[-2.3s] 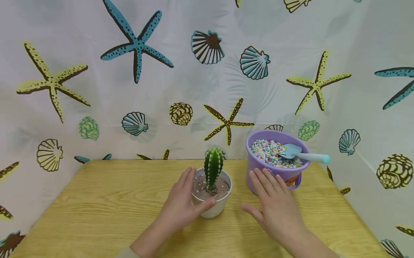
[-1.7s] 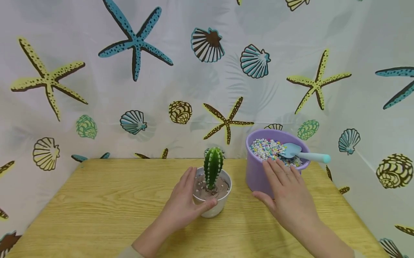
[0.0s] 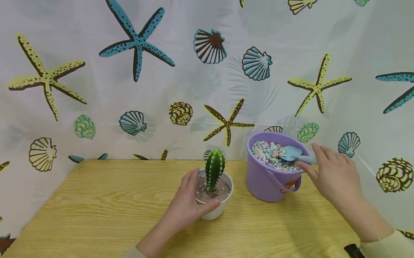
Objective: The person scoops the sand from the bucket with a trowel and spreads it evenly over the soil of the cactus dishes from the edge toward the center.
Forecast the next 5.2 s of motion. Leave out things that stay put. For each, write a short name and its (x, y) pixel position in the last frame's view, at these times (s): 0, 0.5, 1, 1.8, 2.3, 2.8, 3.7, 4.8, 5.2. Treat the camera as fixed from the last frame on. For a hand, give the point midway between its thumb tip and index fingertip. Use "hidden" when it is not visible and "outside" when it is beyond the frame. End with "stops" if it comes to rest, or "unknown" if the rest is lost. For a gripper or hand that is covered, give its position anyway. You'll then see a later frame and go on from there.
light blue plastic trowel: (299, 156) (300, 157) (299, 157) (300, 157) (300, 157) (300, 156) (304, 161) (294, 161) (291, 159)
right hand: (285, 151) (288, 151) (287, 155) (286, 159) (286, 158) (288, 156) (293, 158) (283, 157) (278, 157)

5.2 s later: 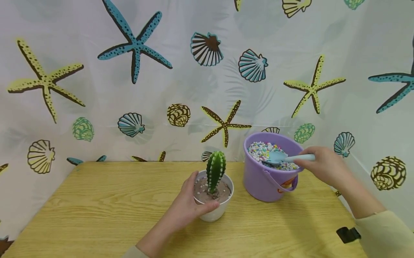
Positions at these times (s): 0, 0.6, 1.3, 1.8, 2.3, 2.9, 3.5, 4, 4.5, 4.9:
light blue plastic trowel: (287, 159) (279, 157) (276, 156) (280, 155) (281, 154) (283, 155) (285, 157) (284, 158) (281, 159) (277, 163)
right hand: (275, 157) (268, 155) (266, 155) (268, 154) (272, 154) (274, 155) (276, 158) (275, 159) (274, 161) (272, 164)

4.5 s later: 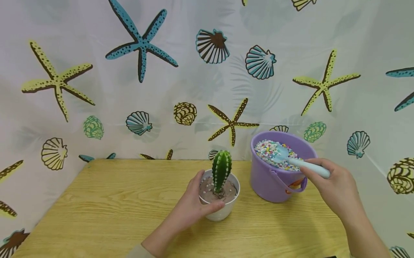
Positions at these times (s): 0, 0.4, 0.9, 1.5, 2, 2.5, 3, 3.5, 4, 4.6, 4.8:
light blue plastic trowel: (289, 159) (285, 163) (279, 169) (271, 176) (265, 181) (260, 185) (258, 187) (255, 188) (255, 186) stops
right hand: (282, 161) (279, 164) (275, 169) (268, 175) (263, 178) (258, 182) (255, 184) stops

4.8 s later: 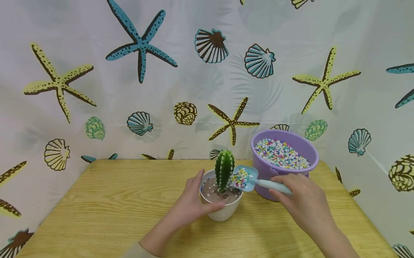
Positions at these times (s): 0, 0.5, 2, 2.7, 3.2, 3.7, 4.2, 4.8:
left hand: (202, 179) (205, 179) (208, 180) stops
right hand: (253, 181) (254, 180) (252, 179) (253, 178) (252, 177) (248, 178) stops

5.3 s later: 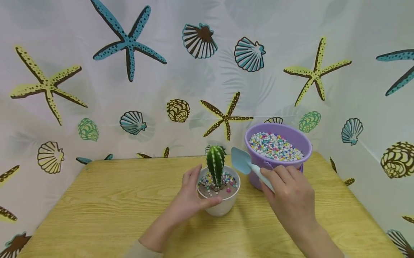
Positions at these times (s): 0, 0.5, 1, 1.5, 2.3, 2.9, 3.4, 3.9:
light blue plastic trowel: (252, 166) (253, 165) (264, 158) (285, 150) (306, 148) (307, 151) (306, 151) (302, 153)
right hand: (246, 170) (248, 169) (258, 164) (277, 154) (294, 146) (294, 146) (292, 146) (287, 148)

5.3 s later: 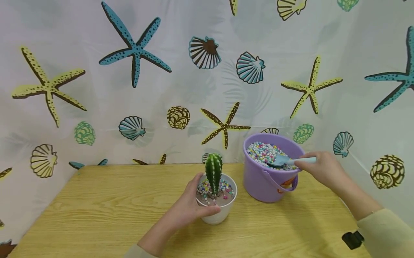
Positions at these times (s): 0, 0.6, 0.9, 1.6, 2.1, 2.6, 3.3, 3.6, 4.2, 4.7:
light blue plastic trowel: (290, 162) (288, 160) (288, 159) (280, 153) (282, 153) (284, 153) (287, 154) (289, 157) (288, 159) (287, 160)
right hand: (276, 159) (273, 157) (274, 156) (266, 152) (267, 152) (270, 152) (275, 154) (278, 156) (276, 158) (276, 159)

